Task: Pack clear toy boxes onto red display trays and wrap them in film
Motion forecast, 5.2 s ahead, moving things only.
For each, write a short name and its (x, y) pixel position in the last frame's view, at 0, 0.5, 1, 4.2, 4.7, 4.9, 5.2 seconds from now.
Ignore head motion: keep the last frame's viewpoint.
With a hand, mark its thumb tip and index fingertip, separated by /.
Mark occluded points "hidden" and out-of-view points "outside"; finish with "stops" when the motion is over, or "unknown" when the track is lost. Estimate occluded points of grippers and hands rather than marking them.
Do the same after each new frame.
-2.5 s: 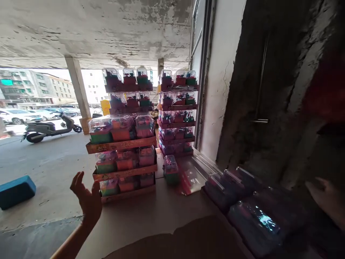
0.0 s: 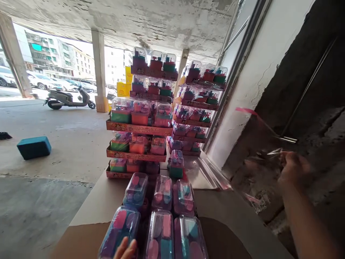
clear plastic film with red strip: (259, 147) (221, 258) outside hidden hidden hidden outside
clear toy box with green base: (176, 164) (176, 164) (176, 164) (194, 168) (192, 165) stops

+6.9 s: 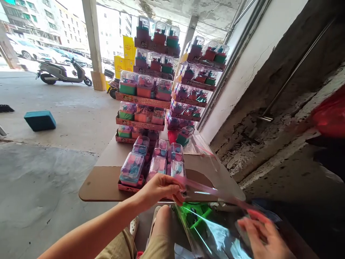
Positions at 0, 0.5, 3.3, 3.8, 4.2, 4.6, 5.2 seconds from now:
clear plastic film with red strip: (213, 219) (191, 224) (113, 113) (120, 105) (149, 117) (165, 153) (161, 166)
left hand: (184, 187)/(185, 191) (180, 192)/(184, 198) (110, 78)/(120, 88) (80, 39)/(88, 51) (130, 116)/(136, 129) (140, 138)/(148, 146) (126, 172)/(128, 179)

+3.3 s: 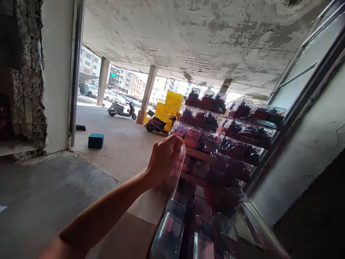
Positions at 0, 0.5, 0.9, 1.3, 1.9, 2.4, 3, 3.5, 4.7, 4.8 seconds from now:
clear plastic film with red strip: (175, 173) (180, 163) (221, 195) (216, 235) (208, 258) (204, 254) (207, 255) outside outside outside
left hand: (181, 141)/(185, 149) (177, 121)/(176, 126) (201, 189)/(198, 201) (195, 208)/(200, 221) (167, 254)/outside outside outside outside outside outside

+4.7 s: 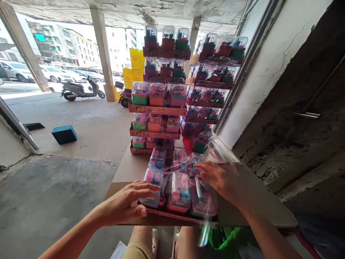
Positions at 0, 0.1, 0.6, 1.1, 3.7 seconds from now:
clear plastic film with red strip: (189, 191) (190, 193) (180, 196) (178, 194) (141, 203)
left hand: (151, 216)/(161, 203) (157, 210)/(163, 201) (144, 195)/(138, 191) (149, 202)/(143, 209) outside/(92, 189)

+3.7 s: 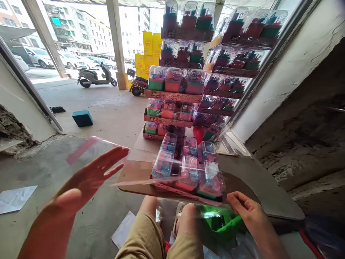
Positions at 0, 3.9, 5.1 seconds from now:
clear plastic film with red strip: (156, 173) (206, 150) (195, 167)
left hand: (80, 183)/(120, 154) (202, 161)/(215, 154) (181, 158)/(190, 141)
right hand: (226, 194)/(230, 206) (222, 120)/(229, 116) (224, 132)/(217, 121)

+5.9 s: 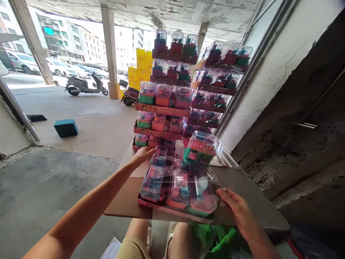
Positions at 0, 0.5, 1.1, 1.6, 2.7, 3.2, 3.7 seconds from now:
clear plastic film with red strip: (181, 187) (181, 184) (176, 188) (178, 183) (167, 144) (161, 142) (163, 143)
left hand: (158, 149)/(152, 154) (160, 141)/(159, 143) (141, 167)/(139, 168) (156, 173)/(163, 166) (154, 189)/(156, 167) unknown
right hand: (218, 189)/(218, 195) (212, 220)/(213, 233) (204, 235)/(202, 239) (219, 222)/(220, 219) (154, 152)/(151, 148) (155, 152)/(152, 143) (154, 153)/(152, 143)

